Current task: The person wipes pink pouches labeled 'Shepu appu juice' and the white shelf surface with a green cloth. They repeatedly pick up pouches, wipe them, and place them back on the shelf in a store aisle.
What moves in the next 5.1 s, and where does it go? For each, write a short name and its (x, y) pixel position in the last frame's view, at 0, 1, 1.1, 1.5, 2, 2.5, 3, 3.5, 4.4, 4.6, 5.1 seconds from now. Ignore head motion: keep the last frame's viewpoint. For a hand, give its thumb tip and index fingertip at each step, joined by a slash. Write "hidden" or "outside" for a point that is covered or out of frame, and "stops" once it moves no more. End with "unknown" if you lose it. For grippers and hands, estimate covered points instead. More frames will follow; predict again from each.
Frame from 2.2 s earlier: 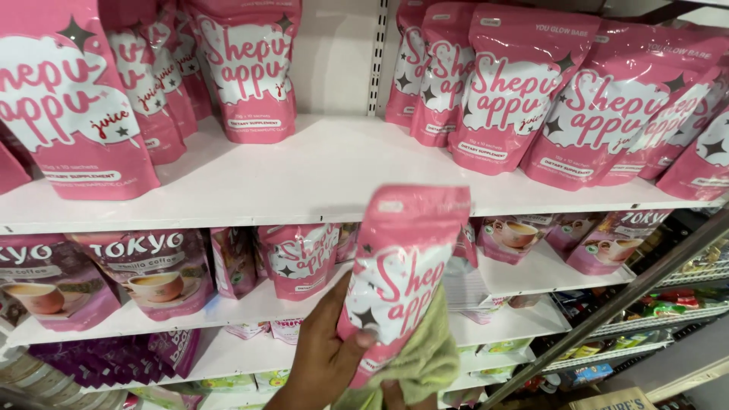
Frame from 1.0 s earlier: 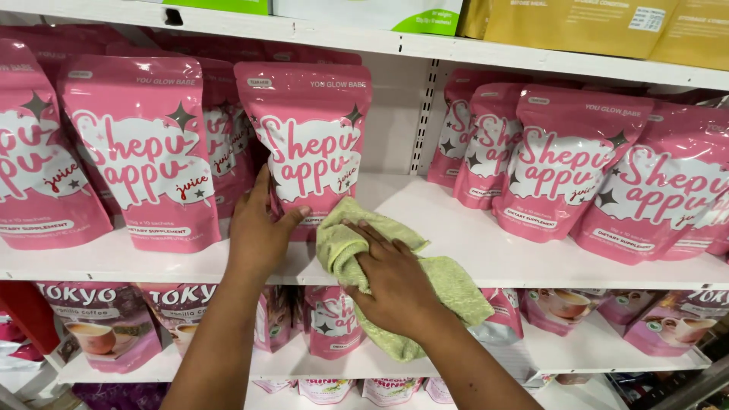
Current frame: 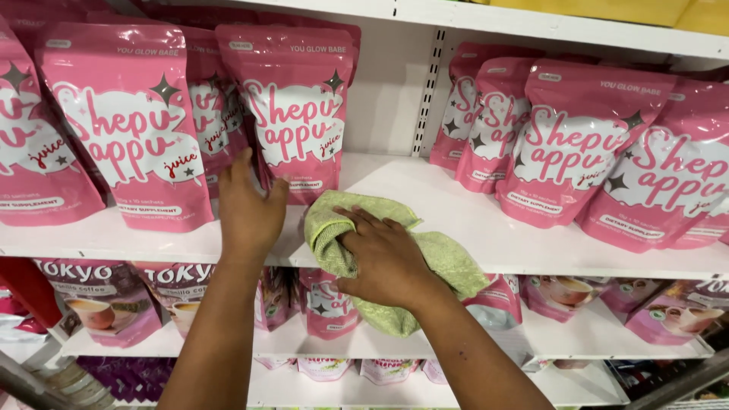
green cloth: (387, 256) (493, 347) (504, 342) (510, 323) (512, 357) (518, 341) (485, 344) (454, 340) (427, 356) (447, 357) outside
pink Shepu appu juice pouch: hidden (456, 285) (456, 285) (463, 290) (477, 306) (469, 336) (449, 353) (414, 347) (439, 321) (448, 325) (443, 339)
left hand: (287, 183)/(245, 149) (436, 291)/(434, 278) (440, 275)/(434, 254) (461, 262)/(452, 246) (465, 277)/(456, 263) (452, 353)/(444, 315) (432, 378)/(429, 340) (404, 377)/(406, 339) (408, 379)/(406, 341) (416, 382)/(417, 343) (415, 366)/(414, 338)
right hand: (338, 291)/(345, 246) (521, 314)/(509, 301) (534, 309)/(522, 297) (547, 285)/(528, 273) (528, 321)/(517, 312) (549, 330)/(553, 314) (485, 317)/(496, 282) (448, 344)/(454, 310) (414, 377)/(418, 346) (430, 398)/(439, 348) (472, 381)/(462, 367)

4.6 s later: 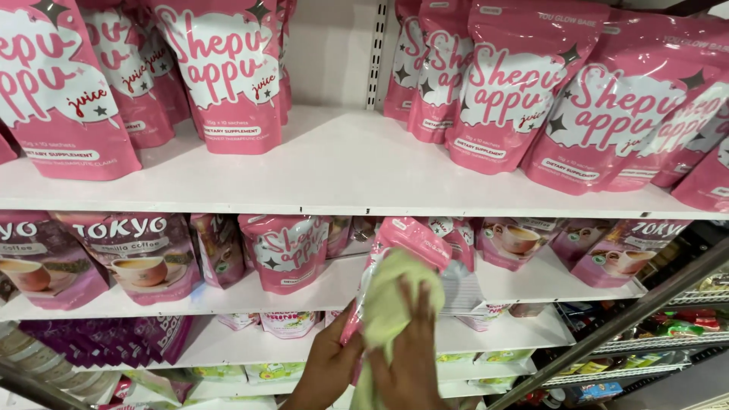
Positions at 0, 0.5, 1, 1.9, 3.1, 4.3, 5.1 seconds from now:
green cloth: (390, 307) (412, 365) (432, 338) (413, 318) (411, 313) (419, 330) (297, 210)
pink Shepu appu juice pouch: (393, 279) (390, 293) (380, 309) (378, 314) (385, 294) (395, 258) (219, 86)
left hand: (361, 334)/(364, 298) (360, 319)/(362, 294) (348, 307)/(373, 296) (356, 325)/(379, 310) (366, 330)/(368, 307) (381, 334)/(345, 261) (240, 181)/(170, 112)
right hand: (372, 346)/(381, 300) (416, 330)/(409, 319) (424, 352)/(425, 332) (406, 300)/(403, 283) (397, 336)/(412, 292) (394, 393)/(422, 359) (276, 230)/(286, 164)

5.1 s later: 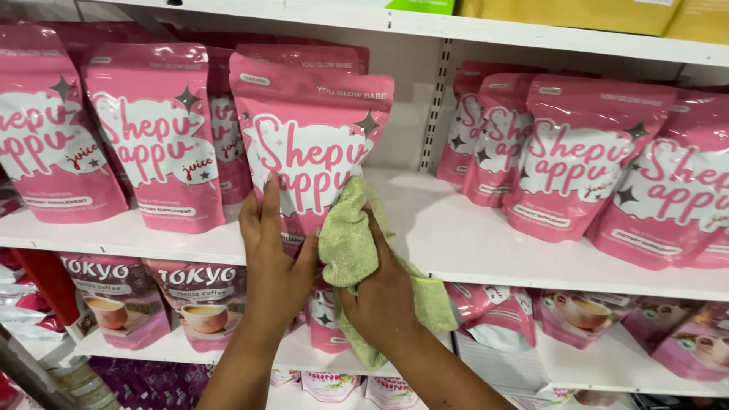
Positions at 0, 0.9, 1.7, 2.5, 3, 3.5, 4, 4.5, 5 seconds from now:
green cloth: (362, 264) (356, 251) (550, 263) (585, 270) (593, 267) (567, 338) (586, 317) (429, 353) (390, 368)
pink Shepu appu juice pouch: (308, 154) (295, 132) (289, 140) stops
pink Shepu appu juice pouch: (578, 159) (578, 159) (578, 159) (600, 150) (594, 161) (552, 259) (535, 335) (449, 276) (422, 277)
left hand: (315, 234)/(269, 175) (299, 212)/(249, 168) (507, 251)/(504, 193) (573, 221)/(517, 178) (572, 233)/(524, 183) (533, 329)/(476, 260) (493, 361)/(481, 316) (397, 341)/(406, 318) (366, 340)/(373, 312)
right hand: (340, 282)/(356, 221) (325, 267)/(331, 219) (527, 267)/(544, 227) (590, 258)/(597, 226) (593, 264)/(598, 232) (557, 331)/(559, 302) (565, 292)/(603, 226) outside/(417, 342) outside/(365, 380)

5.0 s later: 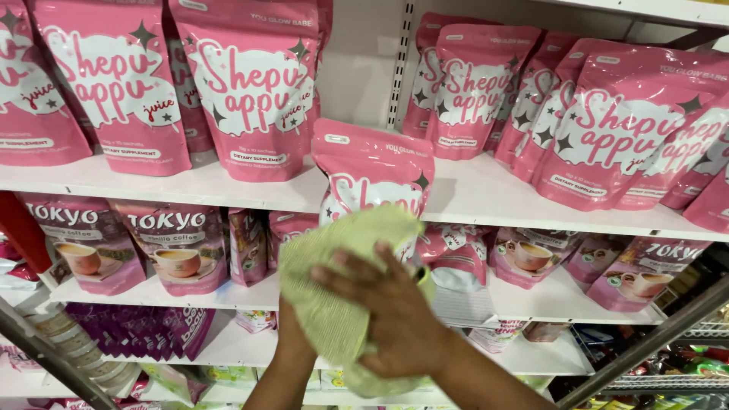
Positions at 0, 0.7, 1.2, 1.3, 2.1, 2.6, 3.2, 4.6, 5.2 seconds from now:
green cloth: (342, 285) (319, 290) (334, 252) (310, 285) (357, 334) (392, 302) (308, 317) (398, 288) (398, 267)
pink Shepu appu juice pouch: (370, 205) (333, 202) (348, 170) (328, 202) (338, 201) (335, 227) (343, 207) (374, 216) (375, 217)
left hand: (325, 270)/(332, 248) (284, 253)/(302, 234) (301, 263)/(313, 248) (277, 260)/(297, 244) (297, 249)/(284, 214) (302, 267)/(313, 217) (305, 269)/(334, 252) (360, 284)/(314, 223) (377, 276)/(347, 220)
right hand: (342, 340)/(318, 294) (348, 336)/(311, 282) (319, 310)/(320, 228) (304, 346)/(298, 277) (368, 278)/(375, 246) (376, 298)/(384, 253) (303, 395)/(290, 315) (421, 229)/(426, 212) (387, 236)/(434, 177)

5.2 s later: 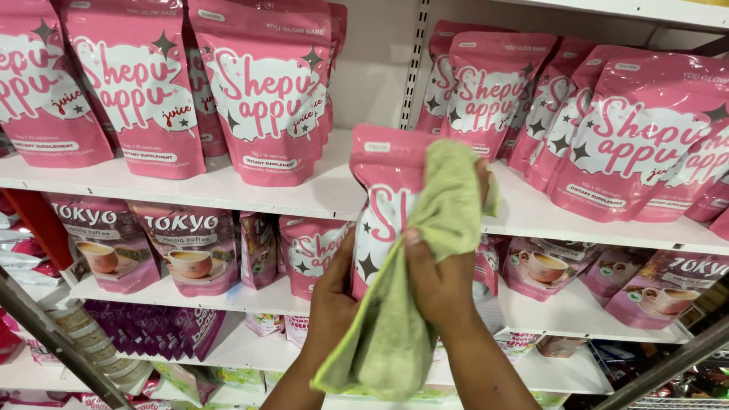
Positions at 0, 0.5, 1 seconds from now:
green cloth: (412, 273) (442, 239) (427, 225)
pink Shepu appu juice pouch: (390, 222) (446, 131) (399, 91)
left hand: (391, 282)/(361, 225) (414, 196)/(374, 141) (385, 152)/(399, 96)
right hand: (402, 242)/(450, 182) (432, 221)/(456, 187) (421, 216)/(443, 172)

